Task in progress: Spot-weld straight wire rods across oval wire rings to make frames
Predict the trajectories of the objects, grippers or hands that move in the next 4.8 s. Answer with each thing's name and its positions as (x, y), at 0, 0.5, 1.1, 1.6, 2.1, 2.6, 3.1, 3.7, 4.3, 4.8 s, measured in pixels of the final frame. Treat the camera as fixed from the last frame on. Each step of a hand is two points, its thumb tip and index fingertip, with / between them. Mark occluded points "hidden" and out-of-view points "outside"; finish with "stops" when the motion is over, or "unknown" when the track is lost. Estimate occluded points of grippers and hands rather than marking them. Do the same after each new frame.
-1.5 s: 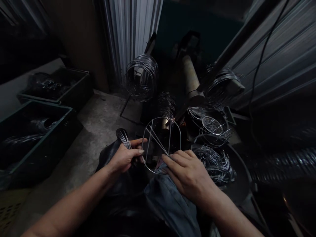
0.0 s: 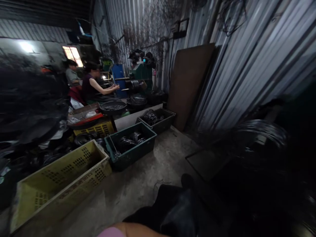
bundle of curved wires: hidden outside outside outside (236, 222) (231, 213) (237, 204) (237, 204) (239, 204) (223, 214)
straight wire rod: hidden hidden hidden hidden outside outside outside outside outside (277, 216)

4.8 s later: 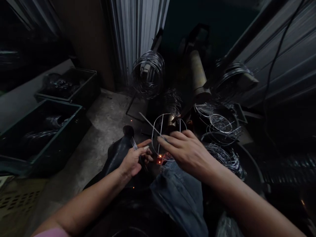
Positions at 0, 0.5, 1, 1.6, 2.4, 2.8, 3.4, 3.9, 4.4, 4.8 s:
oval wire ring frame: (169, 137) (164, 163) (170, 150) (172, 139) (177, 146) (183, 143) (174, 132) hidden hidden hidden
oval wire ring frame: hidden hidden hidden hidden hidden hidden hidden (156, 175) (175, 160) (181, 154)
bundle of curved wires: (134, 144) (130, 145) (143, 131) (143, 123) (155, 123) (162, 119) (147, 132) (145, 147) (145, 152) (151, 146)
straight wire rod: (180, 130) (174, 162) (180, 149) (183, 137) (187, 145) (194, 142) (181, 133) hidden hidden hidden
straight wire rod: (150, 124) hidden hidden hidden hidden hidden hidden hidden hidden (200, 154)
left hand: (148, 148)/(151, 141) (137, 143)/(146, 141) (158, 139)/(159, 134) (159, 128)/(160, 123) (173, 134)/(170, 129) (180, 130)/(177, 125) (159, 137)/(159, 132) (154, 157)/(163, 150) (161, 164)/(163, 158) (164, 160)/(165, 150)
right hand: (166, 151)/(157, 141) (175, 149)/(172, 149) (180, 138)/(181, 140) (180, 124)/(182, 126) (194, 140)/(194, 138) (200, 136)/(200, 136) (191, 128)/(191, 129) (156, 153)/(153, 154) (188, 156)/(186, 164) (194, 175)/(199, 157)

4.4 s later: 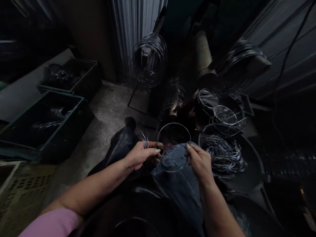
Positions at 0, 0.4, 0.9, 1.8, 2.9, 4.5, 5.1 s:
oval wire ring frame: (174, 147) (180, 141) (180, 141) (187, 129) (186, 136) (173, 141) (174, 139)
bundle of curved wires: (145, 140) (150, 134) (153, 132) (159, 122) (164, 129) (148, 135) (148, 134)
straight wire rod: hidden (200, 141) (174, 132) (178, 123) (180, 133) (164, 138) (166, 137)
left hand: (160, 151)/(162, 145) (163, 147)/(165, 138) (165, 144)/(168, 138) (172, 133)/(174, 129) (177, 140)/(175, 133) (160, 146)/(160, 139) (162, 143)/(162, 137)
right hand: (187, 144)/(185, 152) (192, 161)/(199, 145) (168, 160)/(164, 146) (174, 147)/(169, 136) unknown

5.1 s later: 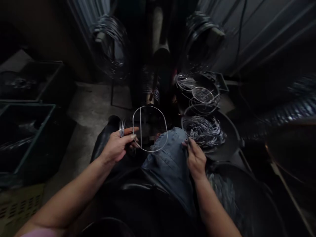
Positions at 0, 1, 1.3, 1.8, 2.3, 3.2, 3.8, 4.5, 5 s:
oval wire ring frame: (150, 128) (141, 126) (141, 124) (141, 116) (141, 115) (140, 133) (146, 120) (145, 121) (156, 120)
bundle of curved wires: (121, 128) (110, 123) (110, 121) (109, 114) (110, 113) (107, 123) (113, 110) (116, 106) (132, 100)
straight wire rod: (141, 128) (131, 125) (131, 122) (130, 114) (130, 113) (130, 134) (136, 120) (135, 121) (146, 118)
straight wire rod: (189, 134) (151, 117) (152, 115) (151, 108) (150, 106) (149, 130) (155, 117) (154, 118) (165, 117)
straight wire rod: hidden (143, 123) (142, 122) (142, 114) (142, 113) (160, 116) (167, 96) (164, 98) (172, 102)
straight wire rod: hidden (142, 131) (141, 130) (141, 119) (141, 117) (156, 114) (164, 97) (160, 99) hidden
left hand: (136, 135)/(138, 129) (124, 132)/(128, 125) (124, 129)/(128, 123) (123, 121)/(128, 115) (124, 119)/(128, 115) (122, 126)/(127, 122) (130, 114)/(132, 110) (133, 109)/(135, 107) (149, 107)/(148, 104)
right hand: (190, 146)/(190, 137) (150, 148)/(145, 135) (150, 145)/(145, 133) (151, 136)/(146, 125) (152, 135)/(147, 125) (153, 119)/(154, 121) (153, 106)/(157, 109) (155, 107)/(158, 108) (167, 110)/(171, 110)

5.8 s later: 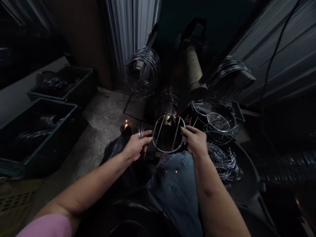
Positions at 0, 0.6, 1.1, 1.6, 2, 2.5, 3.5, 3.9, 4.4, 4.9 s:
oval wire ring frame: hidden (145, 172) (170, 156) (172, 154) (176, 151) (179, 148) (179, 142) (158, 147) (159, 147) (163, 149)
bundle of curved wires: (141, 134) (142, 144) (143, 154) (142, 151) (143, 145) (147, 142) (147, 134) (130, 142) stops
straight wire rod: (195, 122) (162, 146) (201, 152) (166, 146) (168, 141) (170, 139) (170, 135) (150, 145) stops
straight wire rod: hidden hidden hidden (154, 151) (158, 146) (160, 143) (196, 146) (191, 143) (181, 147) (172, 141)
right hand: (183, 127)/(184, 129) (157, 161)/(156, 159) (187, 172)/(189, 159) (156, 178)/(155, 161) (160, 173)/(158, 157) (164, 168)/(160, 154) (169, 163)/(166, 149) (183, 168)/(178, 155) (171, 187)/(173, 156) (170, 171)/(164, 156)

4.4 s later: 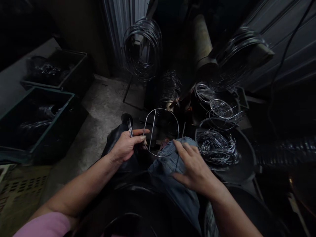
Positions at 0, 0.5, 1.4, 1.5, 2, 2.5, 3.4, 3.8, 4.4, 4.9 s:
oval wire ring frame: (161, 132) (164, 134) (162, 131) (162, 130) (164, 122) (164, 122) (162, 141) (167, 133) (171, 125) (173, 134)
bundle of curved wires: (130, 128) (131, 127) (129, 124) (129, 124) (130, 119) (131, 120) (133, 125) (137, 117) (140, 108) (148, 109)
straight wire rod: (153, 130) (154, 130) (152, 127) (152, 126) (153, 119) (154, 119) (152, 140) (157, 133) (159, 123) (164, 129)
straight wire rod: (184, 131) (175, 126) (173, 124) (174, 123) (175, 116) (175, 115) (172, 142) (177, 134) (181, 123) (184, 133)
left hand: (145, 137)/(148, 131) (146, 136)/(150, 130) (145, 133)/(148, 129) (145, 132)/(148, 128) (146, 125)/(149, 120) (146, 126)/(150, 121) (149, 133)/(151, 129) (154, 124)/(155, 120) (155, 114)/(158, 111) (168, 122)/(166, 115)
right hand: (173, 169)/(175, 140) (172, 155)/(166, 140) (168, 151)/(164, 138) (168, 150)/(165, 137) (173, 142)/(167, 130) (176, 143)/(168, 133) (177, 129)/(174, 134) (178, 120)/(179, 127) (178, 108)/(179, 115) (185, 123)/(187, 124)

